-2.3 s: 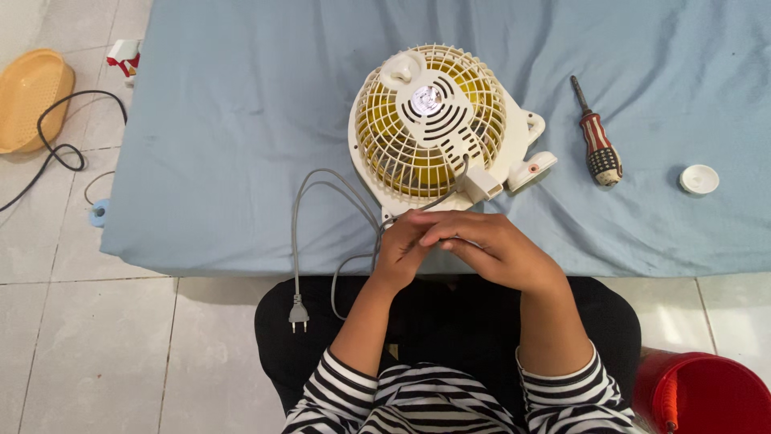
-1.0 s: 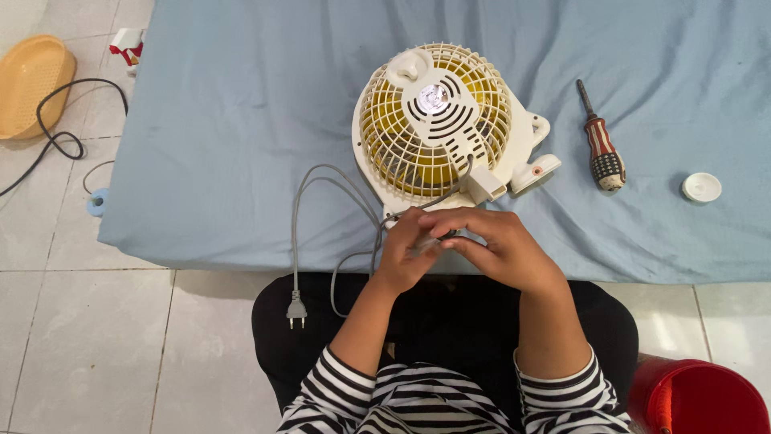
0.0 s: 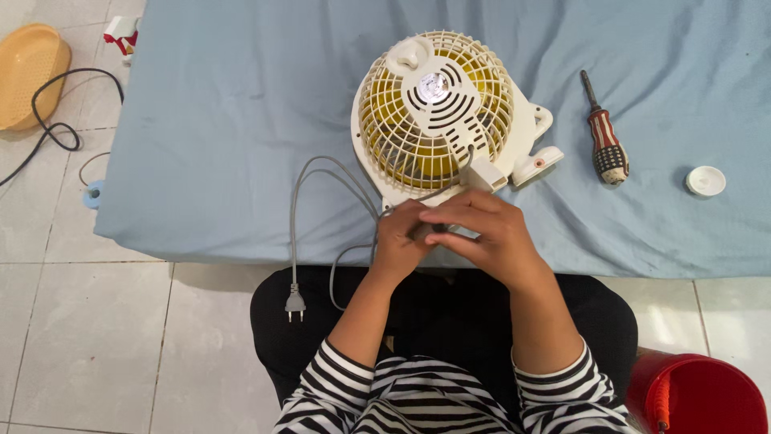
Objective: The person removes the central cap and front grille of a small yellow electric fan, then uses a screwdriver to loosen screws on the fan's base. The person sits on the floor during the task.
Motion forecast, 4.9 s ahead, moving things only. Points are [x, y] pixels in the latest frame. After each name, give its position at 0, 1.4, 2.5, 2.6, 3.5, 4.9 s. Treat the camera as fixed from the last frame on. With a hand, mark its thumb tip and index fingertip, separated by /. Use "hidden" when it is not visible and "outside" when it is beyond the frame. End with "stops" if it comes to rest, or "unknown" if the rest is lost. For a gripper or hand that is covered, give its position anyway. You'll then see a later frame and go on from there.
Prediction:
left hand: [446, 234]/[439, 218] [439, 235]/[449, 221] [440, 239]/[443, 219] [444, 234]/[447, 217] [449, 236]/[437, 215] [438, 236]/[414, 227]
right hand: [433, 241]/[426, 212] [434, 240]/[433, 217] [437, 243]/[434, 232] [431, 243]/[432, 227] [438, 239]/[431, 217] [428, 233]/[431, 211]

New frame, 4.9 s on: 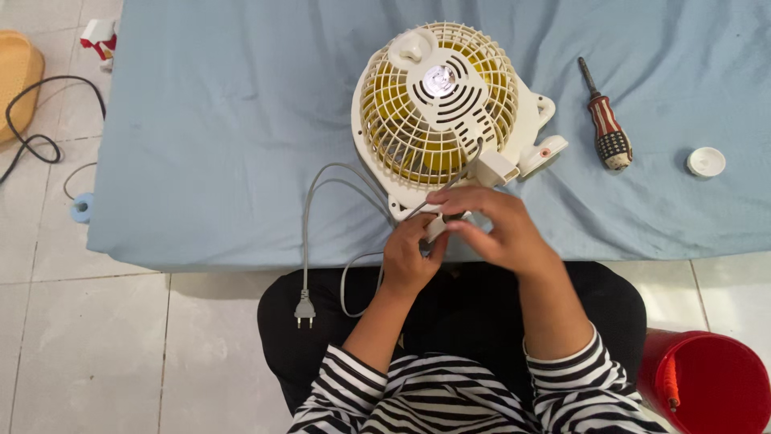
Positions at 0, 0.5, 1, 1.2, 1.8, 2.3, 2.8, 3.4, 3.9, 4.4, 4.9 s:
left hand: [448, 231]/[426, 224] [448, 233]/[424, 231] [446, 232]/[428, 221] [450, 237]/[431, 214] [457, 230]/[461, 211] [453, 232]/[451, 211] [464, 226]/[449, 208] [458, 227]/[448, 207] [457, 229]/[451, 211] [449, 224]/[456, 213] [462, 235]/[455, 209]
right hand: [444, 230]/[447, 207] [456, 238]/[451, 224] [440, 229]/[443, 201] [453, 228]/[447, 197] [462, 241]/[440, 208] [464, 228]/[449, 202] [455, 232]/[440, 206] [457, 232]/[448, 199] [459, 240]/[445, 202] [466, 237]/[442, 217] [469, 234]/[455, 211]

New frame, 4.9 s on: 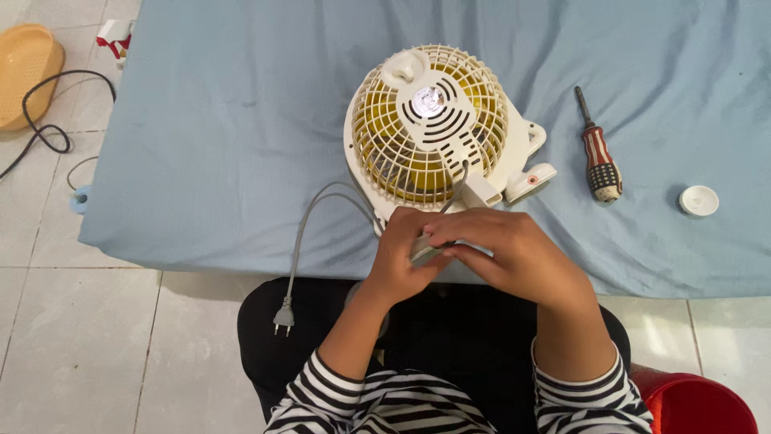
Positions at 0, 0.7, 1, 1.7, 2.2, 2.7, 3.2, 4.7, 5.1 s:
right hand: [449, 255]/[436, 232] [442, 257]/[432, 235] [451, 254]/[427, 237] [445, 255]/[421, 235] [453, 258]/[429, 243] [444, 257]/[437, 229] [432, 259]/[425, 236] [445, 262]/[434, 243] [431, 266]/[427, 231]

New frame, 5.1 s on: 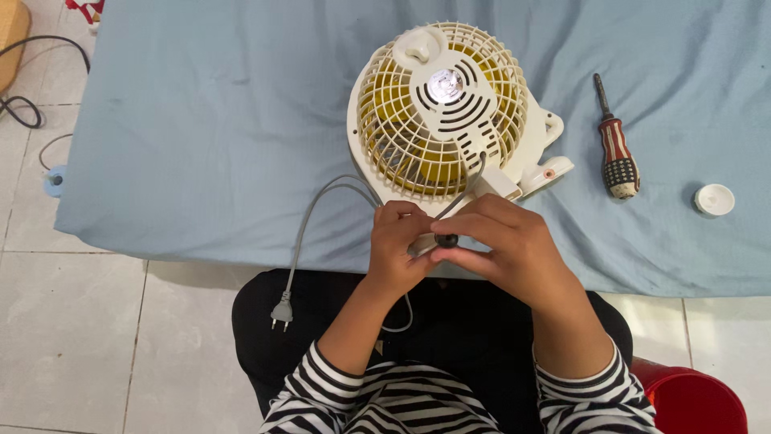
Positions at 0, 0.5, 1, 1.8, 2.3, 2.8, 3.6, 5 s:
black-handled screwdriver: [446, 240] [450, 250] [456, 249] [452, 249] [449, 249] [457, 249] [446, 248] [455, 253]
left hand: [457, 249]/[441, 224] [434, 260]/[421, 232] [430, 256]/[421, 236] [429, 254]/[421, 238] [429, 253]/[422, 237] [428, 255]/[421, 238] stops
right hand: [440, 261]/[436, 224] [442, 267]/[434, 239] [457, 260]/[442, 244] [431, 258]/[426, 223] [439, 269]/[433, 236] [450, 265]/[439, 236] [427, 265]/[424, 226] [453, 265]/[437, 237]

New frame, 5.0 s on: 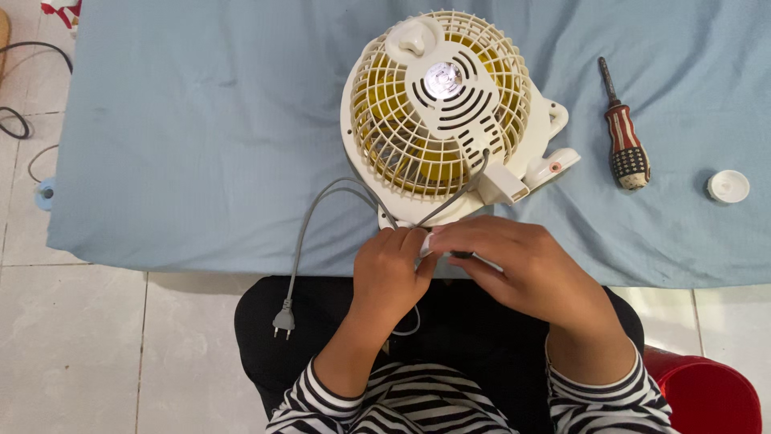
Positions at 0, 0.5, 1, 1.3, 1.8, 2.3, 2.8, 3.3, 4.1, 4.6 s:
black-handled screwdriver: [459, 253] [461, 250] [484, 238] [470, 238] [454, 232] [457, 247] [464, 245] [457, 245] [451, 241] [448, 244]
left hand: [433, 254]/[424, 240] [434, 252]/[424, 235] [436, 255]/[424, 236] [436, 259]/[424, 240] [436, 257]/[424, 239] [432, 257]/[424, 241] [447, 260]/[431, 230] [450, 251]/[440, 227] [451, 259]/[444, 220] [454, 246]/[440, 224]
right hand: [457, 265]/[439, 237] [456, 262]/[439, 234] [499, 260]/[491, 255] [489, 258]/[483, 247] [473, 255]/[464, 243] [447, 266]/[437, 241] [469, 257]/[455, 235] [446, 263]/[446, 230] [449, 250]/[446, 227] [439, 255]/[441, 227]

